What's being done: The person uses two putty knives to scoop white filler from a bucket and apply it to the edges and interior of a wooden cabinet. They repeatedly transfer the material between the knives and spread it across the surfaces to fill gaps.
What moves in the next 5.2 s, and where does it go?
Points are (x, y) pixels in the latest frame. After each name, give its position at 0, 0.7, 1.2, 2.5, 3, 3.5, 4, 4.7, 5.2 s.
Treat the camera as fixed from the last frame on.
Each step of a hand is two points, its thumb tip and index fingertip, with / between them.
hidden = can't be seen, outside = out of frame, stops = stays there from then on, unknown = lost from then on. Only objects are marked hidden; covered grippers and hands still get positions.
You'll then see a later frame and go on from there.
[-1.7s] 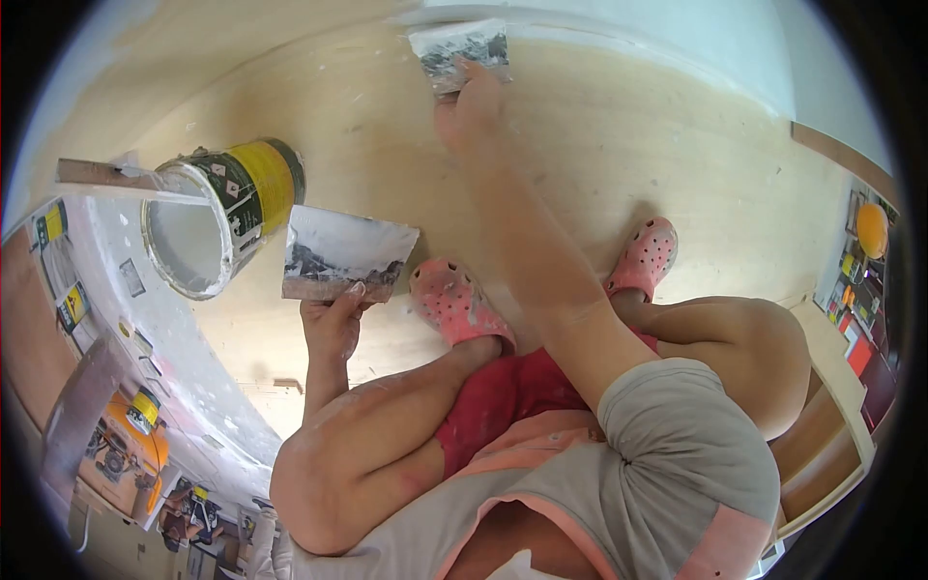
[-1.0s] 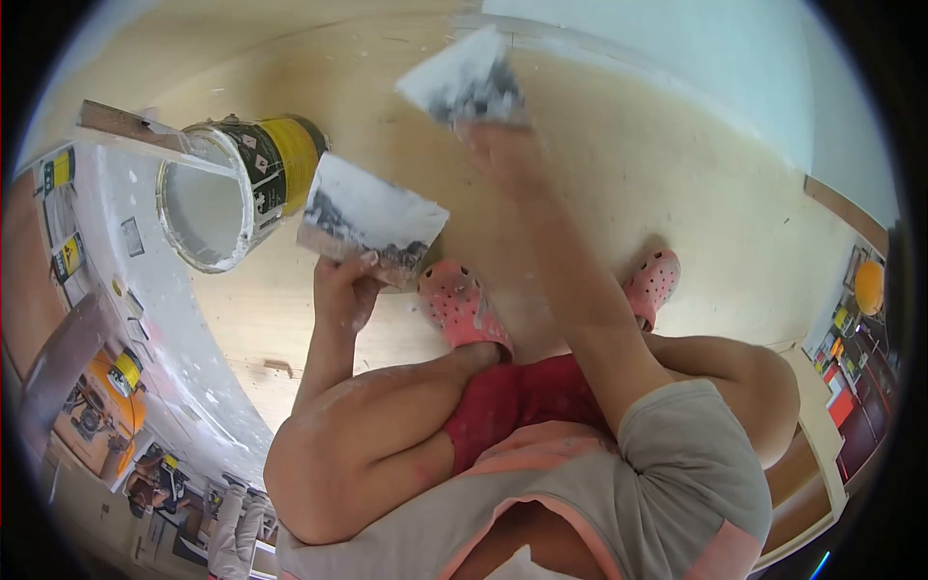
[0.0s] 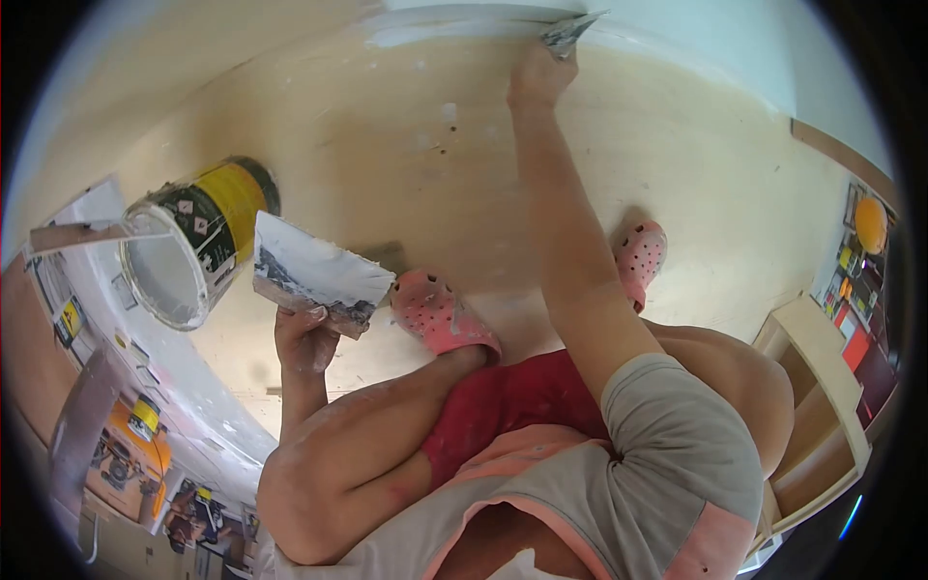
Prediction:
wide putty knife with wooden grip: (318, 275) (295, 226) (341, 251) (331, 284) (327, 324) (316, 229) (327, 261) (287, 253) (308, 272)
smaller metal putty knife: (568, 33) (408, 142) (656, 73) (646, 55) (363, 60) (402, 178) (651, 4) (424, 168) (631, 52)
left hand: (315, 312)/(313, 259) (296, 271)/(303, 206) (342, 295)/(336, 229) (337, 322)/(327, 264) (327, 356)/(320, 311) (309, 277)/(310, 209) (324, 307)/(318, 247) (289, 302)/(283, 226) (307, 316)/(301, 248)
right hand: (538, 35)/(545, 28) (435, 166)/(405, 143) (656, 76)/(662, 71) (624, 56)/(629, 49) (359, 59)/(388, 36) (450, 190)/(403, 169) (658, 25)/(654, 19) (433, 182)/(409, 157) (616, 52)/(633, 45)

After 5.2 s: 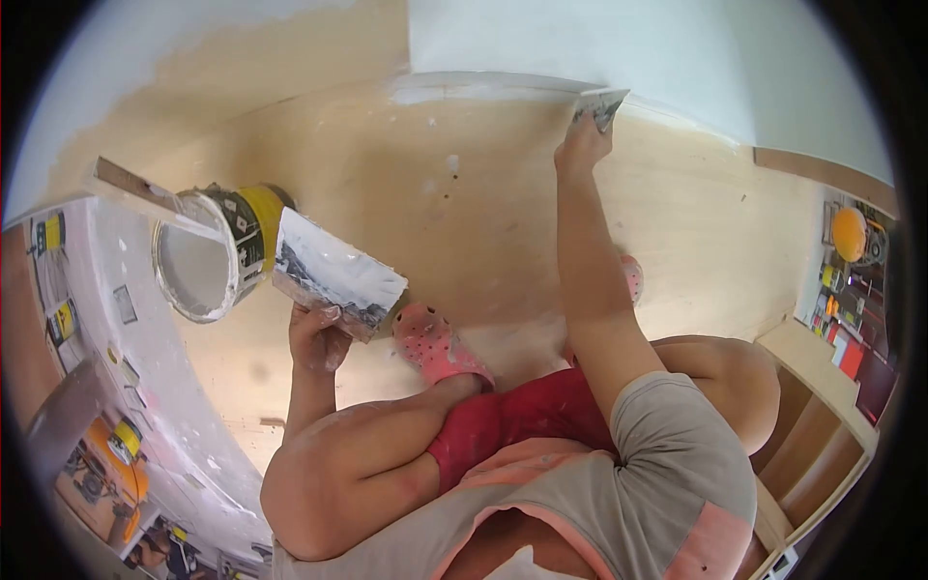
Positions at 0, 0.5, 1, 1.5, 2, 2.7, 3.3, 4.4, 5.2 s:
wide putty knife with wooden grip: (335, 275) (328, 315) (332, 228) (782, 87) hidden hidden hidden hidden hidden
smaller metal putty knife: (599, 109) (378, 107) (508, 122) hidden (858, 173) hidden hidden hidden hidden
left hand: (332, 311)/(329, 257) (328, 350)/(320, 305) (310, 283)/(311, 220) (756, 144)/(742, 28) unknown
right hand: (586, 110)/(600, 103) (368, 118)/(389, 97) (521, 132)/(512, 115) unknown

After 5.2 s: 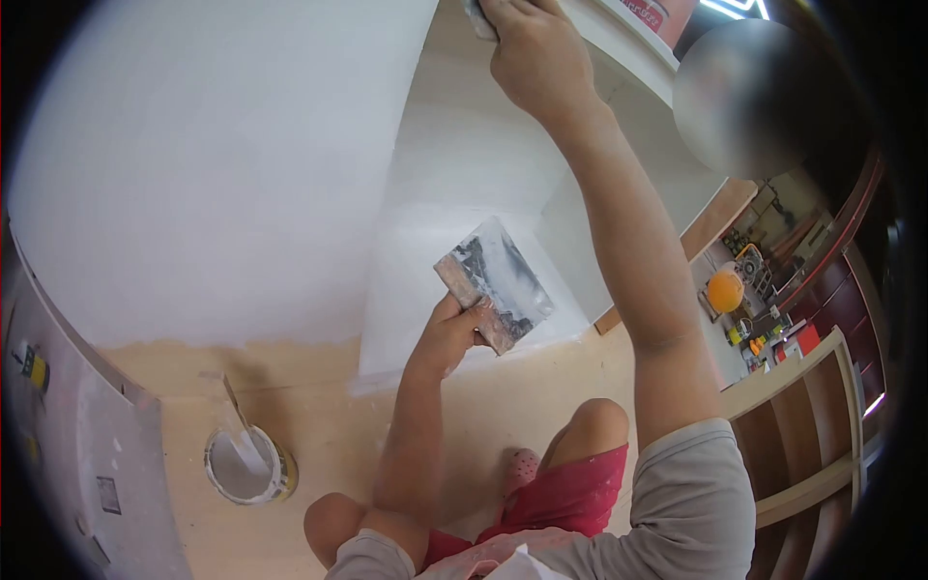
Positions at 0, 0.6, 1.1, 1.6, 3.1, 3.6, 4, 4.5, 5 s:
wide putty knife with wooden grip: (494, 286) (492, 285) (485, 286) (483, 286) (477, 295) (480, 291) (487, 279) (447, 280) (448, 277)
smaller metal putty knife: (480, 17) (528, 2) (526, 32) (565, 44) (634, 93) (637, 103) (538, 263) (559, 117) (442, 15)
left hand: (485, 300)/(489, 283) (491, 302)/(488, 284) (484, 299)/(484, 288) (483, 299)/(482, 286) (480, 305)/(476, 290) (484, 315)/(479, 288) (480, 301)/(475, 267) (452, 309)/(437, 272) (457, 303)/(443, 267)
right hand: (523, 20)/outside (566, 30)/outside (560, 45)/(538, 8) (598, 63)/(589, 23) (649, 106)/(641, 72) (643, 108)/(639, 82) (555, 287)/(533, 275) (576, 152)/(566, 125) (474, 16)/outside

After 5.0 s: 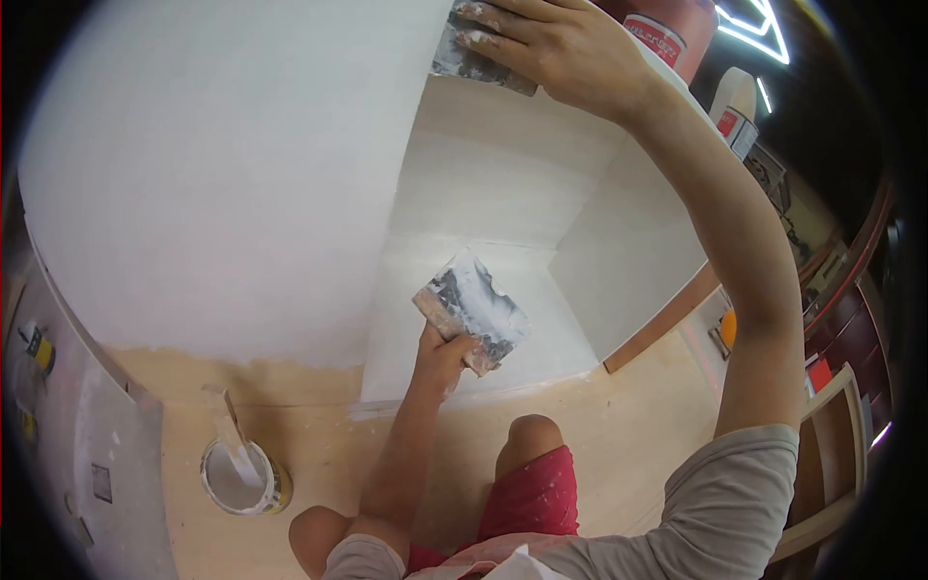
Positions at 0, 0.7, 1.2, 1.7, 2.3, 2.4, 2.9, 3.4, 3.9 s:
wide putty knife with wooden grip: (470, 312) (470, 314) (473, 316) (443, 284) (283, 561) (292, 553) (271, 509) stops
smaller metal putty knife: (483, 48) (627, 85) (602, 185) (402, 313) (256, 411) (257, 408) (231, 379) (228, 444) (239, 479)
wooden stirring stick: (231, 434) (231, 434) (231, 434) (231, 434) (231, 434) (266, 432) (236, 433) (234, 476) (246, 459)
left hand: (478, 339)/(466, 301) (474, 336)/(465, 302) (471, 336)/(463, 308) (443, 316)/(413, 278) (298, 575)/(271, 566) (306, 566)/(283, 559) (285, 519)/(268, 511) stops
right hand: (514, 51)/(480, 29) (634, 98)/(614, 69) (599, 209)/(595, 188) (498, 317)/(477, 305) (260, 412)/(264, 391) (251, 410)/(254, 391) (239, 384)/(244, 375) (245, 456)/(243, 442) (250, 478)/(243, 464)

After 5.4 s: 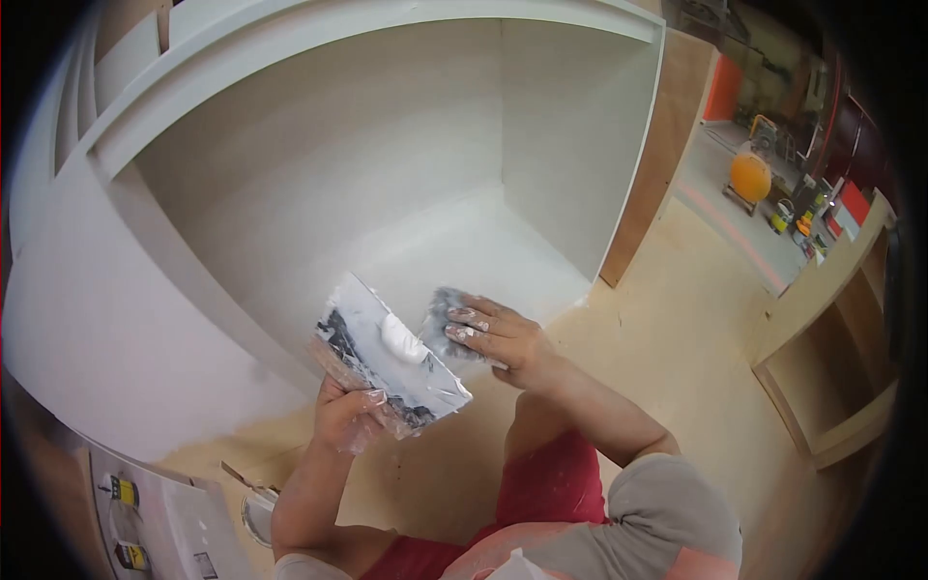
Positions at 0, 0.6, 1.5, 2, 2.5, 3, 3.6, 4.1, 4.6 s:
wide putty knife with wooden grip: (389, 358) (509, 292) (517, 275) (466, 269) (411, 263) (415, 261) (416, 261) (407, 277) (410, 342)
smaller metal putty knife: (460, 325) (565, 286) (623, 292) (537, 305) (539, 150) outside outside outside outside
left hand: (379, 390)/(378, 340) (513, 288)/(525, 264) (501, 298)/(503, 268) (460, 290)/(459, 270) (408, 278)/(405, 259) (408, 276)/(406, 253) (407, 275)/(407, 256) (401, 280)/(400, 272) (401, 346)/(400, 341)
right hand: (481, 350)/(457, 333) (589, 280)/(564, 270) (633, 309)/(614, 288) (565, 318)/(539, 311) (554, 167)/(549, 140) outside outside outside outside

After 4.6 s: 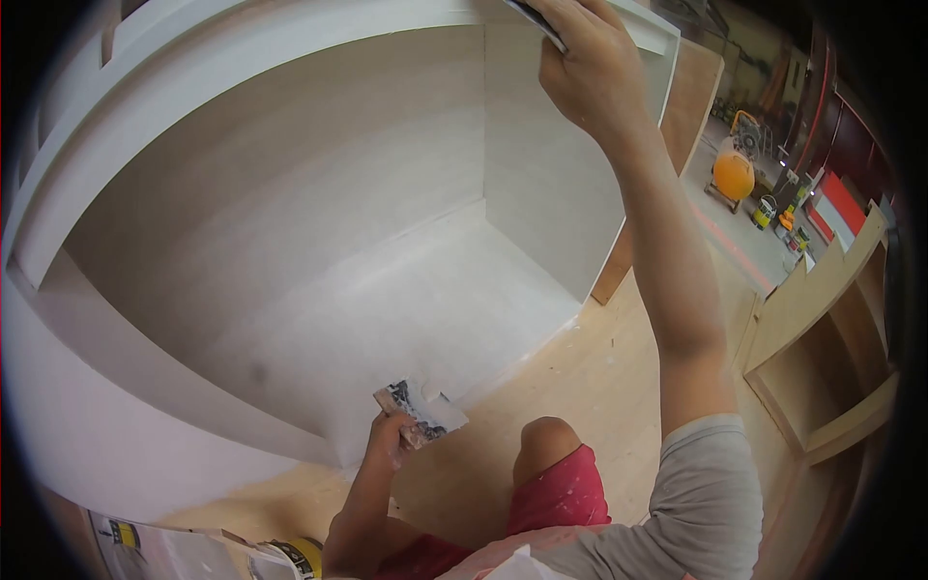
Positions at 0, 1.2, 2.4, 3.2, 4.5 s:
wide putty knife with wooden grip: (420, 412) (421, 413) (422, 415) (422, 412) (517, 310)
smaller metal putty knife: (535, 19) (604, 56) (559, 69) (562, 48) (615, 48)
left hand: (412, 418)/(409, 412) (411, 419)/(409, 416) (414, 421)/(415, 410) (413, 418)/(414, 408) (514, 332)/(513, 311)
right hand: (555, 22)/outside (597, 66)/(593, 46) (582, 88)/(553, 64) (580, 49)/(563, 23) (626, 67)/(622, 49)

